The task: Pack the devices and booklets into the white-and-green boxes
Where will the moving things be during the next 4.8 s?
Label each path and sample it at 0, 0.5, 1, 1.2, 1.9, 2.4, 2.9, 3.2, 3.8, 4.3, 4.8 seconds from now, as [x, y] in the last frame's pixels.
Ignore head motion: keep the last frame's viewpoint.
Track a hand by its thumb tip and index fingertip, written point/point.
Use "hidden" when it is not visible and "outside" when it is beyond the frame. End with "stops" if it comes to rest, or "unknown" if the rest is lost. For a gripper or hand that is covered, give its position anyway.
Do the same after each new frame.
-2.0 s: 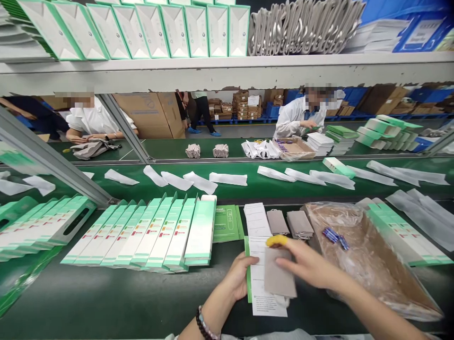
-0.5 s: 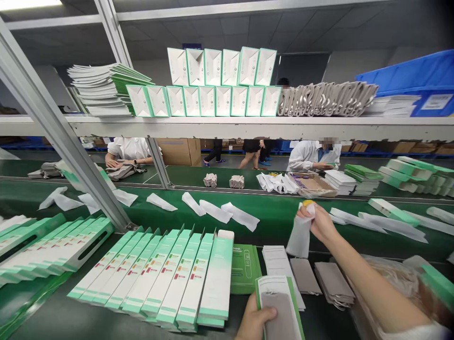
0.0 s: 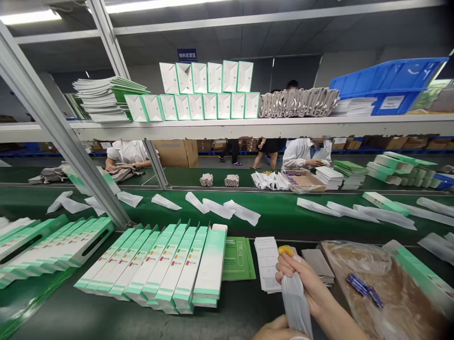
green booklet with white leaflet: [264, 296] [266, 310] [267, 326] [263, 325] [260, 323] [267, 294] [273, 292] [273, 295] [271, 302] [267, 313] [269, 317]
grey cloth pouch: [264, 301] [264, 308] [265, 317] hidden hidden hidden hidden hidden hidden hidden hidden
device in white sleeve: [296, 302] [291, 314] [307, 303] [266, 320] [261, 320] [270, 291] [278, 312] [277, 319] [277, 328] [277, 329] [281, 335]
right hand: [282, 254]/[286, 257] [292, 292]/[284, 287] [300, 269]/[295, 248] [261, 294]/[259, 273] [263, 298]/[262, 274] [260, 300]/[265, 279] [277, 277]/[276, 268] [276, 278]/[273, 270] [274, 280]/[273, 271] [271, 285]/[271, 279] [271, 289]/[271, 282]

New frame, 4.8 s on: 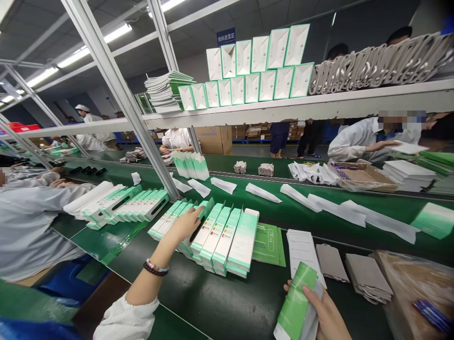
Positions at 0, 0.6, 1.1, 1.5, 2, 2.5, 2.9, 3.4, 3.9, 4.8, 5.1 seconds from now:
green booklet with white leaflet: [297, 301] [312, 308] [335, 256] [315, 250] [294, 272] [288, 300] [291, 309] [295, 319] [292, 308] hidden hidden
device in white sleeve: [312, 316] [340, 310] [353, 280] [332, 260] [299, 262] [300, 281] [300, 297] [301, 318] [298, 305] hidden hidden
white-and-green box: [196, 223] [271, 299] [294, 325] [295, 324] [289, 306] [291, 305] [296, 305] [302, 318] [298, 305] [303, 291] [300, 290]
blue battery pack: outside outside outside outside outside outside outside [452, 326] [449, 316] [299, 296] [300, 294]
left hand: [200, 217]/[205, 206] [259, 281]/[272, 268] outside/[296, 280] outside/[303, 281] [305, 313]/[295, 263] [311, 330]/[305, 293] [309, 336]/[305, 300] outside/[306, 304] [307, 332]/[302, 291] [284, 285]/[296, 271] [291, 292]/[295, 270]
right hand: [303, 277]/[302, 272] [329, 293]/[307, 274] [344, 246]/[328, 235] [322, 235]/[313, 227] [296, 285]/[294, 246] [310, 316]/[294, 302] outside/[285, 318] outside [443, 303]/outside [306, 292]/[307, 268] [315, 287]/[303, 271]

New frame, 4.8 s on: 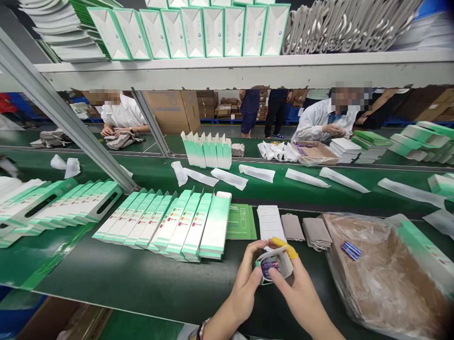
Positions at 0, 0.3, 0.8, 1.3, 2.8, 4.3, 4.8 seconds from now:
white-and-green box: [274, 266] [272, 265] [270, 261] [276, 270] [276, 268] [259, 168] [259, 168]
green booklet: hidden hidden hidden hidden [240, 222] [240, 222] [244, 266]
left hand: [257, 266]/[267, 248] [263, 270]/[266, 247] [264, 271]/[264, 258] [272, 296]/[266, 273] [261, 284]/[268, 276] unknown
right hand: [275, 264]/[276, 241] [283, 258]/[272, 245] [275, 257]/[271, 246] [283, 271]/[272, 263] [277, 284]/[265, 268] [238, 202]/[236, 198] [260, 284]/[252, 282]

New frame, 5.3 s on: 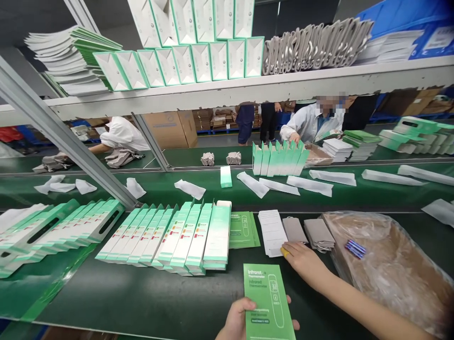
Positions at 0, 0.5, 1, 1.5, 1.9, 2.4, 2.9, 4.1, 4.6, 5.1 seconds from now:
green booklet: [267, 301] [261, 278] [274, 287] [266, 288] [260, 283] [267, 269] [279, 277] [274, 242] [300, 279] [312, 316]
white leaflet: [273, 232] [271, 278] [285, 297] [271, 296] [269, 290] [283, 293] [276, 292] [264, 234] [283, 273] [297, 313]
grey cloth pouch: [294, 230] [294, 230] [294, 230] [292, 230] [294, 228] [279, 269] [275, 266] [267, 246] [284, 280] [297, 311]
device in white sleeve: [190, 189] [190, 189] [190, 189] [190, 189] [190, 189] [190, 189] [190, 189] [237, 166] [272, 211] [290, 269]
left hand: [257, 302]/[289, 299] [260, 261]/[285, 265] [278, 278]/[279, 272] [262, 278]/[258, 275] [264, 271]/[255, 254] [278, 260]/[267, 240] [270, 253]/[272, 247] [268, 248]/[266, 240] [285, 284]/[289, 262] [285, 319]/[311, 301]
right hand: [289, 251]/[281, 248] [295, 317]/[282, 314] [282, 261]/[274, 247] [294, 229]/[291, 219] [295, 228]/[291, 218] [281, 267]/[273, 254] [278, 263]/[269, 246] [238, 173]/[239, 173] [270, 197]/[276, 202] [277, 230]/[272, 228]

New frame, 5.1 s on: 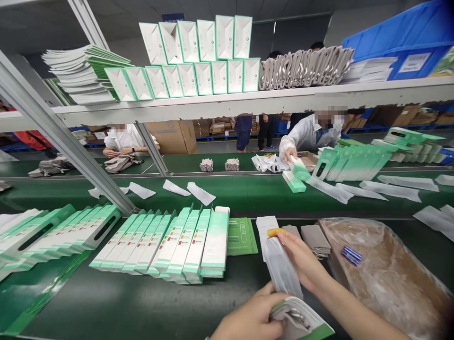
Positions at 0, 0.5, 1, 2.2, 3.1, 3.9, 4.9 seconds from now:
green booklet: [309, 323] [270, 284] [272, 290] [276, 257] [275, 260] [261, 270] [310, 242]
white leaflet: [294, 319] [263, 302] [265, 311] [265, 284] [266, 292] [254, 308] [292, 280]
grey cloth pouch: [294, 317] [260, 280] hidden hidden hidden hidden hidden
device in white sleeve: [282, 266] [305, 263] [270, 287] [279, 262] [275, 268] [266, 290] [311, 261]
white-and-green box: [169, 242] [169, 242] [169, 242] [169, 242] [169, 242] [170, 238] [263, 299]
left hand: [283, 326]/[308, 307] [263, 278]/[259, 265] [258, 262]/[263, 259] [270, 294]/[267, 272] [251, 292]/[252, 286] [163, 235]/[163, 220] [269, 321]/[264, 263]
right hand: [274, 236]/[269, 233] [299, 237]/[292, 226] [267, 263]/[265, 246] [278, 243]/[277, 235] [278, 239]/[269, 238] [266, 248]/[263, 240] [314, 229]/[300, 219]

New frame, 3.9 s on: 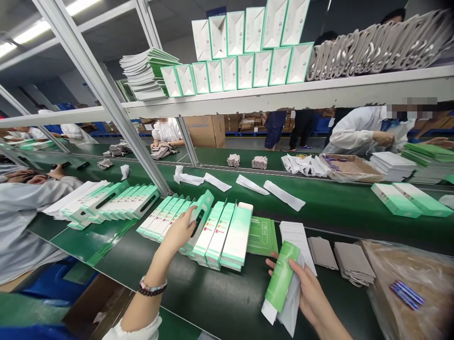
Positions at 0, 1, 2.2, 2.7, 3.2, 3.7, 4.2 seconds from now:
green booklet: [282, 276] [351, 263] [286, 281] [280, 284] [285, 297] [285, 297] hidden
white leaflet: [270, 311] [320, 298] hidden hidden hidden hidden hidden
device in white sleeve: [292, 300] [361, 299] [291, 272] [284, 281] [291, 295] [291, 294] hidden
white-and-green box: [196, 223] [282, 306] [282, 294] [283, 282] [291, 295] [292, 294] [293, 290]
blue battery pack: [409, 292] [409, 292] [409, 292] [409, 292] [408, 291] [416, 286] [292, 291]
left hand: [191, 219]/[192, 205] [288, 331]/[286, 270] [299, 306]/[290, 271] [298, 306]/[291, 270] [300, 317]/[290, 282] [300, 318]/[290, 281] [313, 310]/[301, 275]
right hand: [291, 255]/[286, 246] [359, 250]/[339, 234] [288, 293]/[288, 253] [298, 307]/[286, 285] [414, 293]/[414, 296] [423, 289]/[429, 293] [307, 297]/[303, 280]

